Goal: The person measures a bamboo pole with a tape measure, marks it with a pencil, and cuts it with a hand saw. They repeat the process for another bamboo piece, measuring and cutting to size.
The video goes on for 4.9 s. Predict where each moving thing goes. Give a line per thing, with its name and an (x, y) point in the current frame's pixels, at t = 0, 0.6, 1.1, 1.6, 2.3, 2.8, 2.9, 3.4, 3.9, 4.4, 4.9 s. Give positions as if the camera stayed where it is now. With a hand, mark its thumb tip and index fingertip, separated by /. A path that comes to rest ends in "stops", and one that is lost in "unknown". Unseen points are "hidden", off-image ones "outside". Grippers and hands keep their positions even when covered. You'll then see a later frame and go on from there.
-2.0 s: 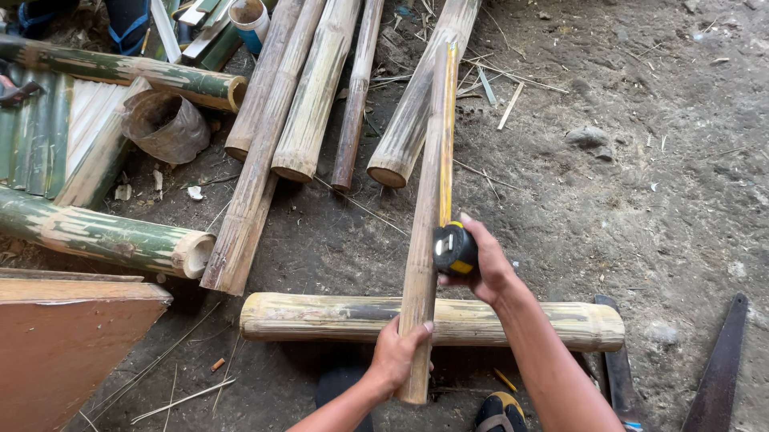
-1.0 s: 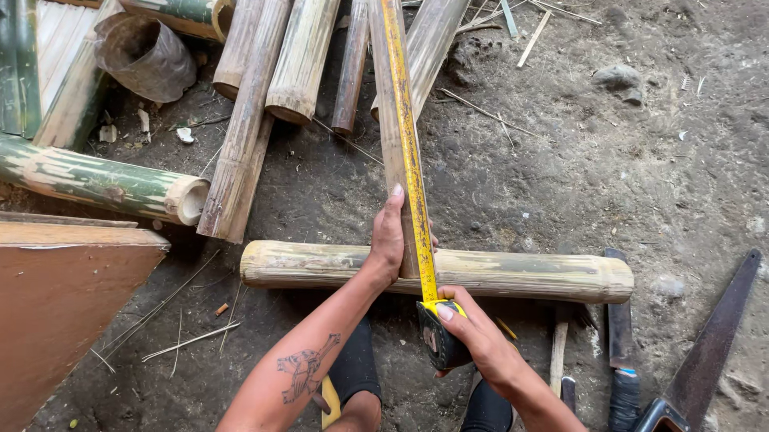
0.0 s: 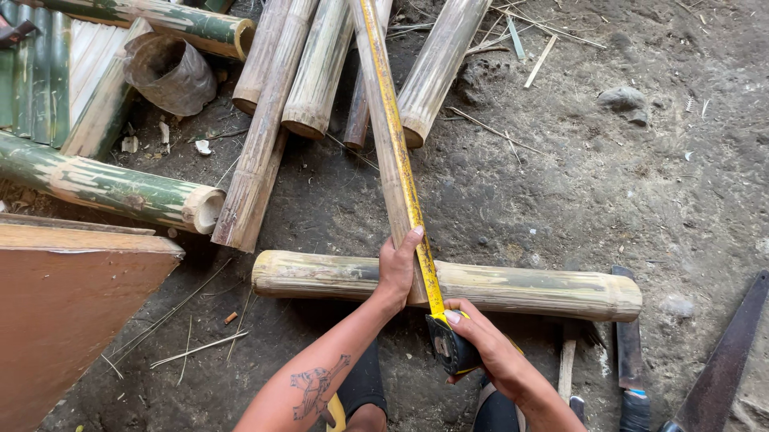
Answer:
thin brown bamboo pole: (390, 144) (395, 146) (395, 151) (395, 154) (397, 157) (396, 159) (395, 160) (395, 153) (404, 154) (415, 161) (429, 174)
yellow and black tape measure: (452, 343) (446, 346) (445, 349) (443, 350) (443, 352) (445, 349) (446, 348) (450, 347) (468, 354) (492, 365) (562, 386)
left hand: (417, 230)/(419, 234) (414, 230)/(419, 239) (412, 234)/(419, 243) (412, 234)/(420, 243) (414, 234)/(421, 243) (415, 239)/(417, 240) (415, 240)/(418, 242) (417, 238)/(424, 242) (430, 241)/(429, 232) (442, 241)/(406, 194) (459, 263)/(477, 246)
right hand: (452, 314)/(435, 312) (448, 315)/(430, 314) (448, 317)/(427, 317) (444, 322)/(427, 317) (444, 324)/(426, 319) (448, 323)/(429, 317) (445, 322)/(428, 315) (462, 317)/(452, 304) (483, 324)/(455, 305) (506, 333)/(476, 313) (572, 348)/(538, 340)

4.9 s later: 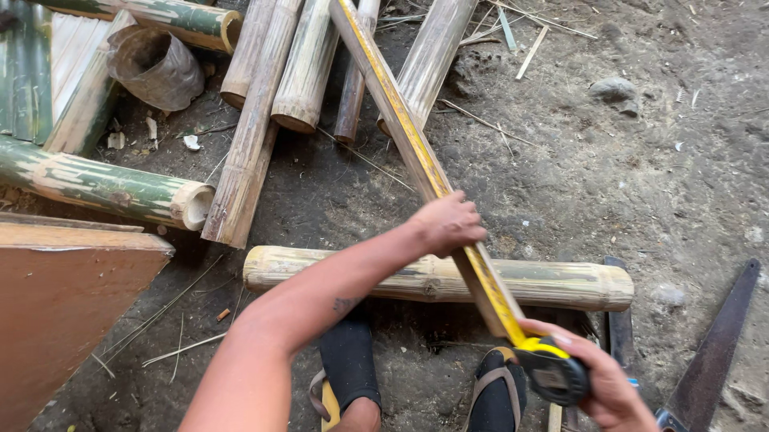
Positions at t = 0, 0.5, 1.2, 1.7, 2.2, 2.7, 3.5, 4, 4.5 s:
thin brown bamboo pole: (421, 162) (340, 213) (326, 223) (319, 214) (316, 213) (318, 213) stops
yellow and black tape measure: (552, 371) (578, 324) (560, 300) (596, 311) (620, 319) (612, 305) (593, 298) (593, 297) (590, 306)
left hand: (451, 251)/(469, 235) (439, 267)/(451, 252) (414, 279)/(425, 253) (411, 276)/(425, 252) (413, 277)/(425, 252) (413, 275)/(425, 250) (487, 279)/(455, 254) (483, 282)/(449, 257) (478, 280)/(445, 260)
right hand: (562, 335)/(529, 326) (572, 332)/(554, 296) (541, 308)/(526, 291) (559, 320)/(537, 299) (576, 325)/(566, 314) (556, 315)/(555, 306) (541, 306)/(538, 301) (540, 307)/(538, 303) (540, 315)/(536, 307)

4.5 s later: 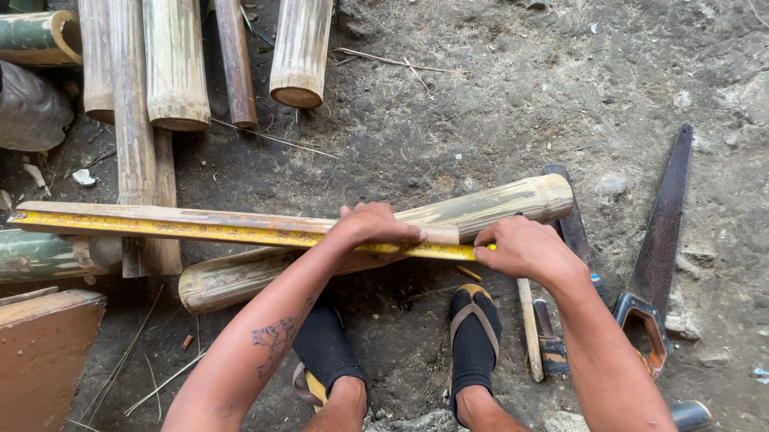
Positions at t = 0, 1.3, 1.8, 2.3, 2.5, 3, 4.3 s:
thin brown bamboo pole: (238, 224) (224, 264) (284, 329) (267, 337) (267, 328) (267, 311) (353, 261)
yellow and black tape measure: (493, 250) (520, 358) (513, 329) (516, 339) stops
thick pale bamboo log: (384, 250) (384, 250) (384, 250) (387, 249) (400, 252) (436, 146) (425, 149)
left hand: (420, 239)/(387, 227) (478, 208)/(413, 219) (455, 216)/(408, 227) (414, 224)/(378, 237) (408, 224)/(371, 239) (420, 200)/(380, 212) (513, 225)/(470, 220)
right hand: (482, 257)/(480, 248) (493, 350)/(492, 309) (483, 327)/(499, 288) (434, 257)/(409, 215) (446, 263)/(429, 220) (450, 210)/(482, 171) (592, 321)/(624, 317)

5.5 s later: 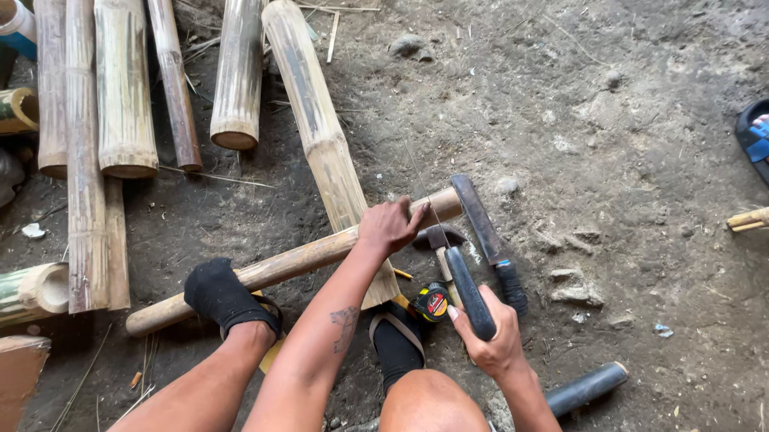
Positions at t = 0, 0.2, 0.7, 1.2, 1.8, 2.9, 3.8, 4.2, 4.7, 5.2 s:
thin brown bamboo pole: (297, 260) (294, 260) (292, 255) (291, 259) (298, 255) (288, 264) (273, 265) (290, 251) (286, 260) (282, 256)
hand saw: (447, 252) (456, 265) (458, 266) (458, 276) (439, 237) (459, 285) (451, 271) (464, 284) (400, 188) (406, 186)
left hand: (425, 204)/(404, 215) (423, 206)/(402, 213) (422, 203)/(401, 213) (422, 200)/(402, 212) (415, 217)/(404, 199) (412, 231)/(401, 213) (397, 221)/(383, 200) (398, 217)/(397, 202) (402, 221)/(399, 210) (405, 225)/(396, 212)
right hand: (456, 310)/(465, 311) (484, 373)/(488, 356) (489, 381)/(492, 361) (496, 379)/(499, 342) (477, 326)/(475, 302) (500, 382)/(501, 356) (504, 374)/(502, 356) (498, 393)/(505, 392) (438, 263)/(438, 251) (440, 267)/(445, 267)

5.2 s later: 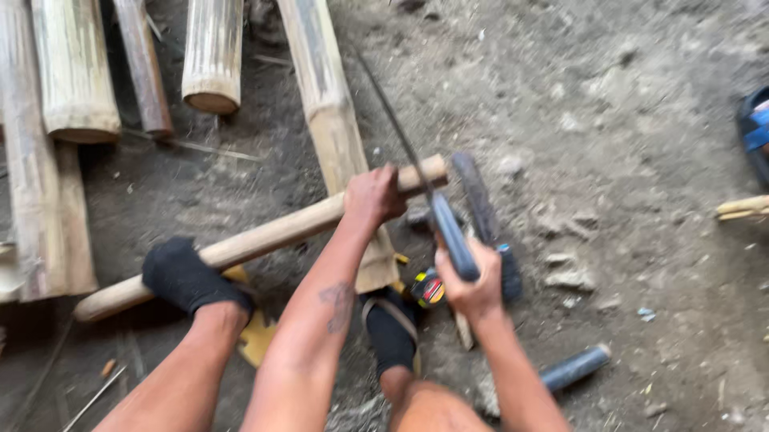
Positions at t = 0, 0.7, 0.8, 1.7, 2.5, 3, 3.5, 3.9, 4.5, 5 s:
thin brown bamboo pole: (264, 238) (263, 238) (265, 237) (266, 247) (273, 243) (277, 243) (276, 239) (266, 239) (266, 243) (277, 273)
hand saw: (421, 174) (454, 268) (463, 289) (416, 176) (471, 310) (415, 178) (421, 189) (445, 256) (513, 185) (496, 199)
left hand: (398, 207)/(388, 193) (393, 212)/(388, 196) (393, 212)/(389, 197) (400, 205)/(395, 194) (395, 209)/(391, 194) (398, 199)/(395, 182) (396, 210)/(387, 191) (395, 210)/(384, 192) (391, 214)/(389, 182) (331, 250)/(326, 221)
right hand: (438, 256)/(444, 256) (479, 362)/(486, 325) (475, 360)/(480, 323) (430, 249)/(434, 245) (494, 394)/(492, 358) (427, 245)/(433, 250) (434, 262)/(443, 270) (461, 325)/(464, 305) (497, 260)/(504, 261) (469, 270)/(474, 245)

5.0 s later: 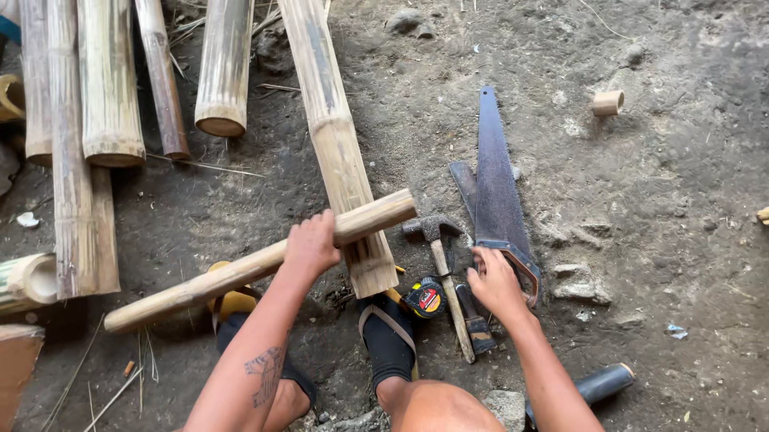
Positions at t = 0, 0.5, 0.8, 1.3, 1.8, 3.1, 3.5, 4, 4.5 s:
thin brown bamboo pole: (262, 263) (260, 260) (303, 99) (406, 60) stops
thick pale bamboo log: (333, 132) (333, 132) (333, 132) (333, 132) (347, 128) (308, 218) (305, 222) (294, 221) (284, 228)
short yellow pencil: (400, 269) (400, 269) (400, 269) (400, 269) (400, 269) (400, 269) (400, 269) (395, 267) (424, 264)
left hand: (332, 252)/(328, 225) (372, 251)/(367, 222) (387, 197)/(396, 175) (282, 189)/(282, 191) (299, 170)/(297, 164) (274, 256)/(264, 208) (279, 262)/(262, 207) (297, 250)/(280, 198) (316, 240)/(302, 192)
right hand: (469, 274)/(474, 249) (447, 220)/(472, 200) (412, 238)/(432, 213) (404, 181)/(434, 149) (349, 192)/(374, 145) (455, 157)/(472, 144) (454, 156)/(474, 143) (393, 263)/(396, 260) (423, 268)/(422, 255)

